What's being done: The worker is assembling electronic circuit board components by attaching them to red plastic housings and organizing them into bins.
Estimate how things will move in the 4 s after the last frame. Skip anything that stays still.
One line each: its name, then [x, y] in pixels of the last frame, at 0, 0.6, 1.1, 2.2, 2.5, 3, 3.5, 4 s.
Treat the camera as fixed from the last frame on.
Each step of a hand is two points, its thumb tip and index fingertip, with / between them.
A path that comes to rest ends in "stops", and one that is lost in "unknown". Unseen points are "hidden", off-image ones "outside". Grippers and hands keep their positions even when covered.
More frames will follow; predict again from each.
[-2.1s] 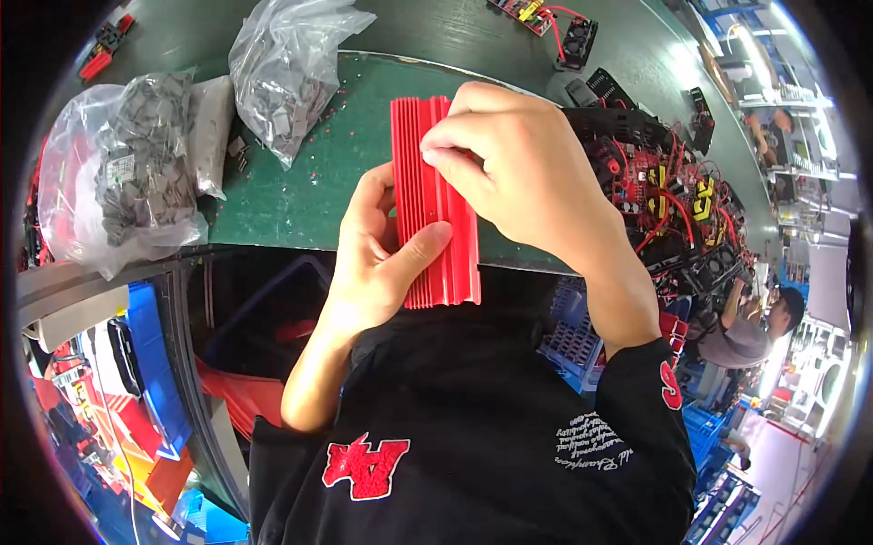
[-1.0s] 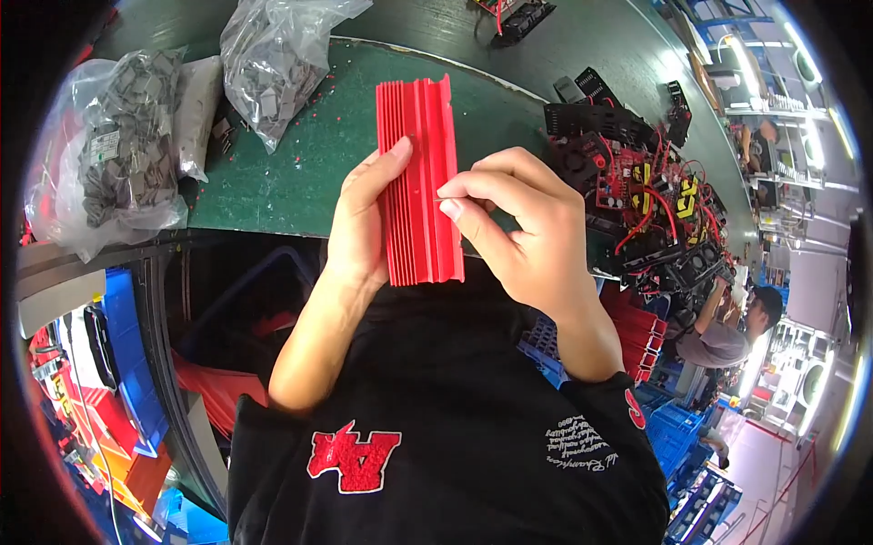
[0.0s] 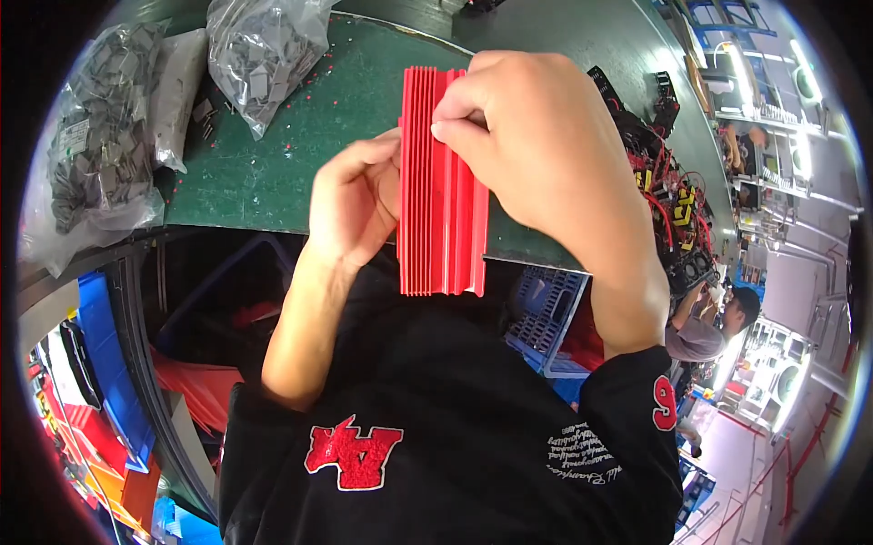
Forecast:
red finned housing: [442, 184] [451, 176] [453, 179] [478, 161] [478, 161] [424, 155] [395, 136] [437, 116]
left hand: [398, 133]/[434, 116] [409, 105]/[448, 101] [426, 120]/[443, 121] [364, 284]/[382, 243] [280, 196]/[288, 201] [381, 227]/[381, 201] [408, 204]/[386, 186] [470, 124]/[424, 36]
right hand: [462, 119]/[470, 110] [470, 118]/[474, 106] [471, 121]/[468, 109] [401, 288]/[399, 284] [405, 247]/[493, 125] [490, 132]/[453, 90] outside unknown

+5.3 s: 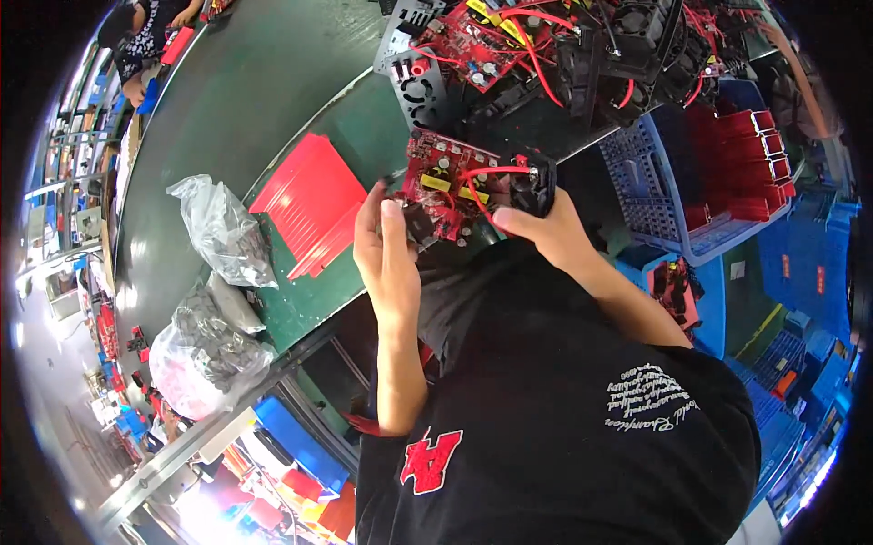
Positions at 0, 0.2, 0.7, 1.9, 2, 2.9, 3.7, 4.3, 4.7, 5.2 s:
red finned housing: [311, 204] [311, 204] [311, 204] [312, 225] [313, 226] [307, 232] [309, 254] [290, 260] [293, 260] [297, 250]
red circuit board with black end panels: [461, 188] [454, 196] [484, 190] [430, 225] [434, 224] [429, 230] [419, 267] [391, 295] [394, 296] [365, 282]
left hand: [383, 205]/[378, 195] [447, 195]/[394, 169] [506, 226]/[429, 176] [310, 263]/[308, 283] [307, 264]/[304, 284] [303, 267]/[302, 283] [318, 283]/[312, 302] [318, 281]/[318, 290] stops
right hand: [498, 211]/[495, 188] [491, 231]/[487, 191] [514, 242]/[516, 181] [437, 264]/[432, 217] [439, 263]/[435, 213] [436, 257]/[429, 210] [434, 289]/[431, 235] [430, 299]/[421, 242] [430, 299]/[422, 238] [393, 286]/[400, 235]

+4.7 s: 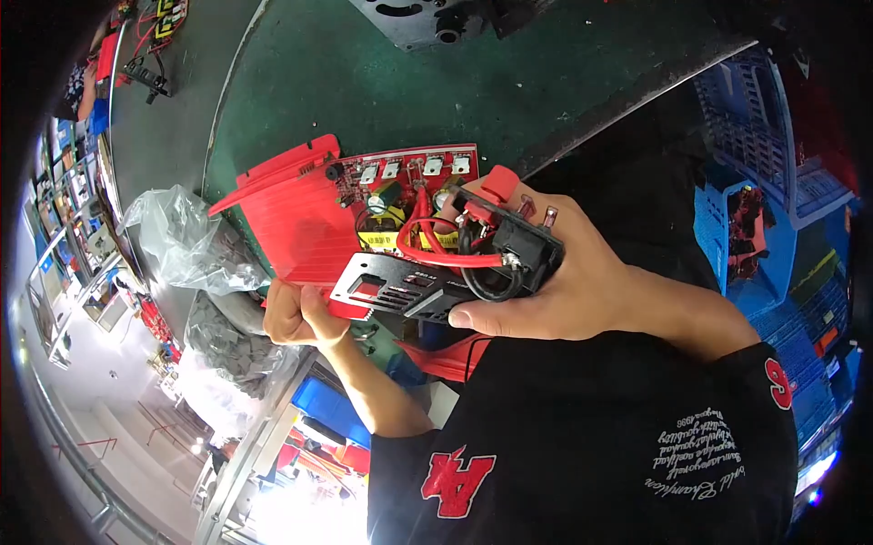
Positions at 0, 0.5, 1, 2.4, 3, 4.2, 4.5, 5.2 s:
red finned housing: [293, 221] [294, 208] [272, 219] [161, 307] stops
red circuit board with black end panels: [426, 229] [389, 215] [374, 135] [157, 288] stops
red circuit board with black end panels: [158, 38] [158, 38] [158, 38] [125, 120] [89, 425] [347, 426] [721, 485] [808, 323]
left hand: [312, 284]/[318, 282] [317, 279]/[322, 282] [318, 259]/[311, 258] [150, 150]/[154, 162] [190, 183]/[204, 236] [368, 148]/[311, 103] [461, 196]/[435, 147] [804, 182]/[787, 177]
right hand: [469, 330]/[444, 219] [409, 303]/[406, 213] [307, 219]/[328, 167] [461, 194]/[426, 153] [298, 247]/[303, 124] [431, 184]/[434, 108] [544, 241]/[560, 129] [790, 303]/[781, 306]

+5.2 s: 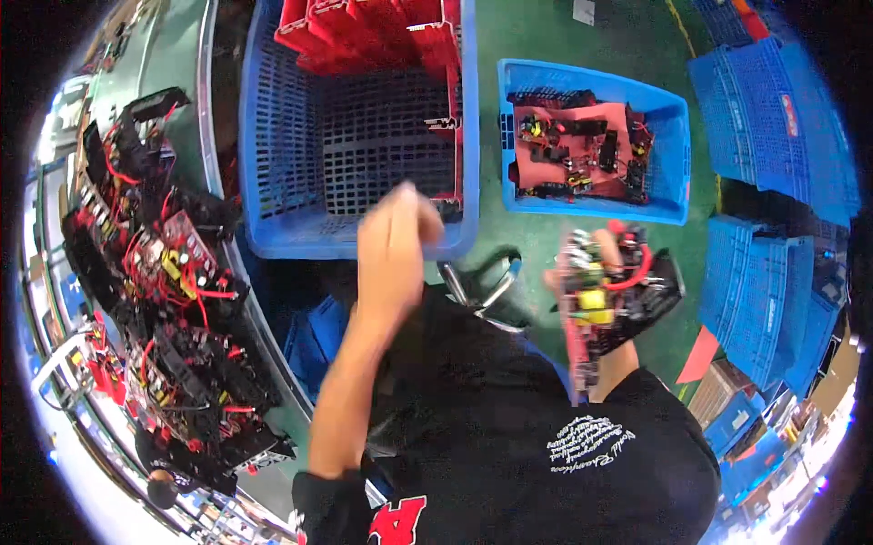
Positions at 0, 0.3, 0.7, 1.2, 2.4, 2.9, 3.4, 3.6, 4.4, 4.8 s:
red circuit board with black end panels: [607, 302] [643, 306] [630, 248] [383, 418] [429, 351] [400, 413] [455, 359] [407, 457] [416, 423] [430, 424]
red finned housing: [450, 170] [446, 166] [360, 281] [343, 509] [365, 482] [362, 482] [359, 471] [351, 466] [343, 458] [347, 458]
left hand: [439, 218]/[434, 246] [463, 174]/[447, 171] [403, 365]/[388, 367] [373, 503]/[367, 504] [358, 507]/[373, 514] [354, 509]/[367, 515] [349, 526]/[362, 525] [342, 502]/[347, 506] [310, 485]/[306, 488] [311, 482]/[297, 474]
right hand: [629, 234]/[612, 271] [662, 265]/[647, 285] [604, 212]/[574, 213] [341, 395]/[359, 428] [465, 356]/[477, 379] [316, 363]/[326, 380] [409, 329]/[435, 352] [358, 447]/[372, 447] [380, 414]/[398, 414] [394, 411]/[406, 413]

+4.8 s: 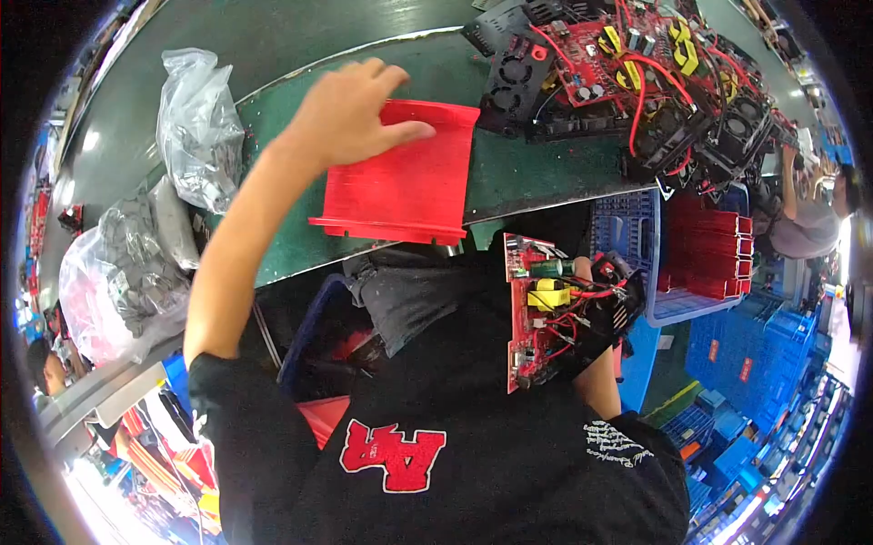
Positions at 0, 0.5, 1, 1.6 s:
red circuit board with black end panels: [559, 308] [534, 229] [506, 235] [502, 237]
red finned housing: [401, 172] [392, 166] [384, 172] [383, 171]
left hand: [377, 104]/[398, 84] [384, 200]/[404, 134] [357, 210]/[401, 149] [358, 207]/[401, 148]
right hand: [578, 274]/[576, 286] [567, 284]/[573, 230] [527, 276]/[538, 228] [523, 281]/[534, 231]

